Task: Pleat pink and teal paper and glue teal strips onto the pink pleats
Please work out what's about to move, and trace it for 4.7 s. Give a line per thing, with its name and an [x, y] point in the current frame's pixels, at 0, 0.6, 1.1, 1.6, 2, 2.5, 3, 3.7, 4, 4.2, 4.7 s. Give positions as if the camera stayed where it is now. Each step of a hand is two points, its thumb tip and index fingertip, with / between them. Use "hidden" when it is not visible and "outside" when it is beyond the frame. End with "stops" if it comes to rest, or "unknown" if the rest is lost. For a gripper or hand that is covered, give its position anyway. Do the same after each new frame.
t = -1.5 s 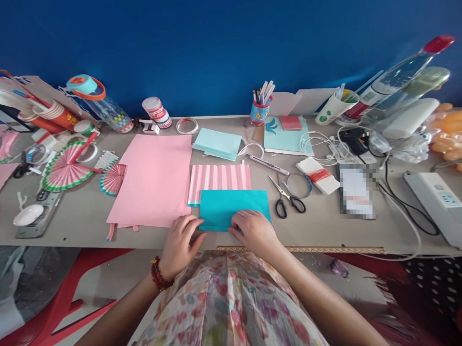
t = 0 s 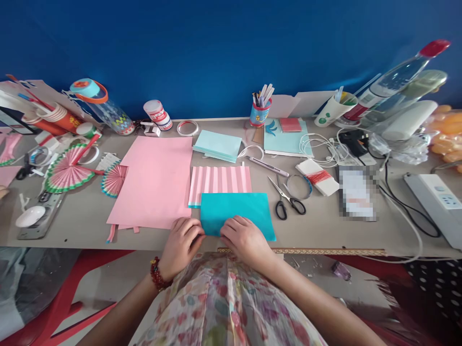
teal paper sheet: [236, 215] [236, 215] [238, 215] [238, 214] [238, 214] [238, 215] [232, 205] stops
left hand: [203, 233]/[204, 235] [202, 231]/[203, 234] [203, 230]/[202, 233] [202, 230]/[201, 233] [198, 232]/[201, 224] [209, 251]/[216, 236] [210, 244]/[213, 224] [224, 251]/[222, 220] stops
right hand: [223, 235]/[226, 237] [222, 234]/[225, 236] [223, 232]/[227, 235] [223, 232]/[228, 233] [224, 231]/[227, 233] [225, 232]/[229, 233] [240, 223]/[241, 226] [237, 220]/[239, 223] [240, 219]/[245, 221] stops

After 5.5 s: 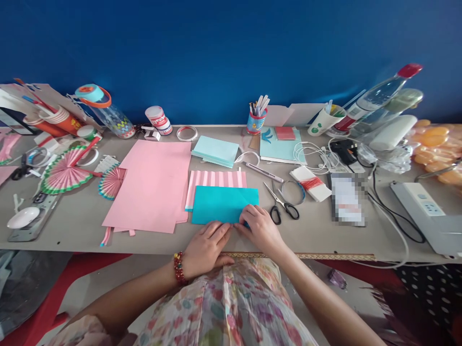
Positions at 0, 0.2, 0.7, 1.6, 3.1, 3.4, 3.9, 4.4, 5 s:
left hand: [234, 263]/[232, 229] [234, 262]/[232, 225] [231, 249]/[232, 218] [230, 248]/[232, 219] [209, 245]/[204, 216] [209, 247]/[206, 218] [207, 246]/[204, 219] [206, 256]/[204, 223] [204, 254]/[205, 224]
right hand: [238, 221]/[243, 224] [246, 228]/[246, 223] [249, 218]/[252, 221] [254, 218]/[252, 214] [262, 235]/[252, 220] [257, 236]/[251, 217] stops

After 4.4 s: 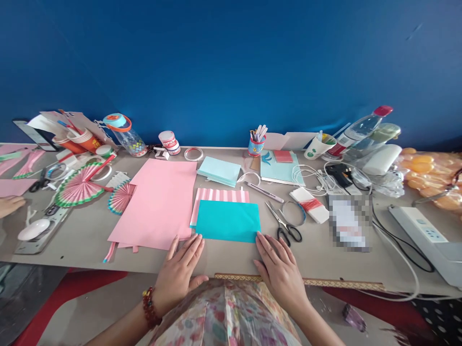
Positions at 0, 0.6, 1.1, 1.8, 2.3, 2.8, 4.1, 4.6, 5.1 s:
teal paper sheet: [228, 221] [228, 221] [228, 221] [229, 217] [242, 228] [238, 227] [229, 230] stops
left hand: [208, 277]/[207, 241] [206, 275]/[208, 242] [201, 257]/[207, 242] [210, 248]/[212, 247] [216, 228]/[225, 222] [218, 224]/[231, 219] [210, 245]/[207, 248] [203, 242]/[199, 245] [204, 237]/[197, 238]
right hand: [258, 259]/[255, 237] [258, 259]/[255, 236] [257, 257]/[253, 237] [229, 234]/[230, 237] [244, 246]/[238, 240] [255, 230]/[242, 227] [228, 248]/[231, 250] [219, 243]/[223, 244] [217, 241]/[223, 240]

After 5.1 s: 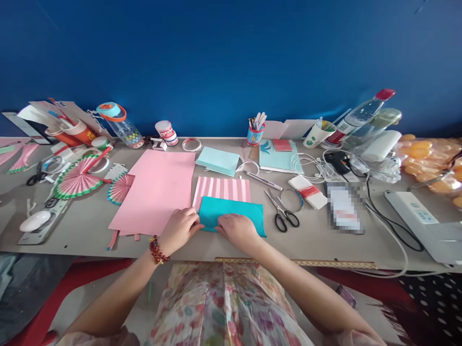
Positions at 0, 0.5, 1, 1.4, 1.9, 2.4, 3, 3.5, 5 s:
left hand: [205, 224]/[198, 225] [206, 224]/[198, 225] [205, 225]/[198, 226] [202, 224]/[198, 225] [201, 226]/[208, 226] [211, 240]/[223, 232] [211, 239]/[224, 230] [210, 239]/[221, 230] [230, 256]/[235, 233]
right hand: [217, 228]/[223, 227] [218, 228]/[223, 227] [218, 228]/[223, 226] [218, 229]/[223, 226] [218, 229]/[222, 226] [230, 228]/[234, 229] [233, 231]/[237, 232] [232, 231]/[237, 233] [246, 233]/[251, 236]

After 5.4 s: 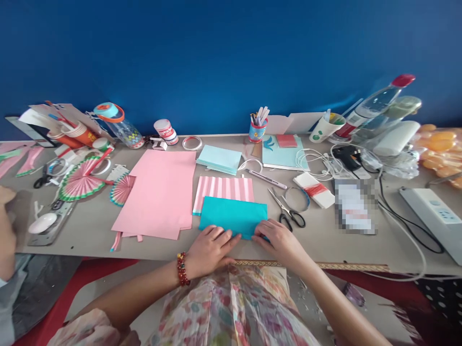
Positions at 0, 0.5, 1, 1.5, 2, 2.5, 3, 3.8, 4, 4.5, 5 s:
right hand: [254, 236]/[259, 241] [254, 236]/[258, 240] [254, 236]/[258, 240] [253, 236]/[257, 240] [254, 236]/[257, 240] [254, 236]/[257, 240] [255, 233]/[260, 239] [255, 233]/[260, 238] [255, 234]/[260, 238] [266, 232]/[270, 239] [264, 234]/[270, 239]

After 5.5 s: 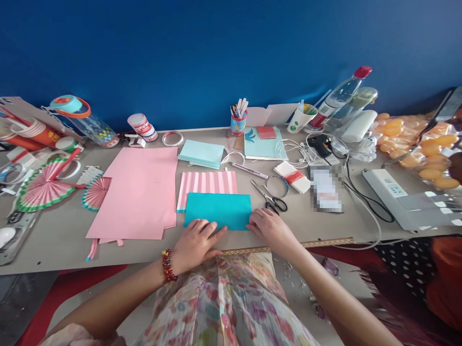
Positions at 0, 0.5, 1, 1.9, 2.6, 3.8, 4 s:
teal paper sheet: [218, 211] [217, 211] [217, 211] [219, 211] [218, 212] [214, 221] [220, 205]
left hand: [222, 251]/[227, 228] [221, 252]/[226, 228] [222, 250]/[227, 228] [222, 251]/[227, 226] [191, 248]/[190, 224] [193, 245]/[194, 252] [198, 240]/[204, 235]
right hand: [247, 224]/[252, 226] [247, 225]/[252, 226] [238, 238]/[231, 225] [238, 243]/[232, 225] [240, 242]/[232, 226] [223, 236]/[222, 235] [223, 226]/[226, 227]

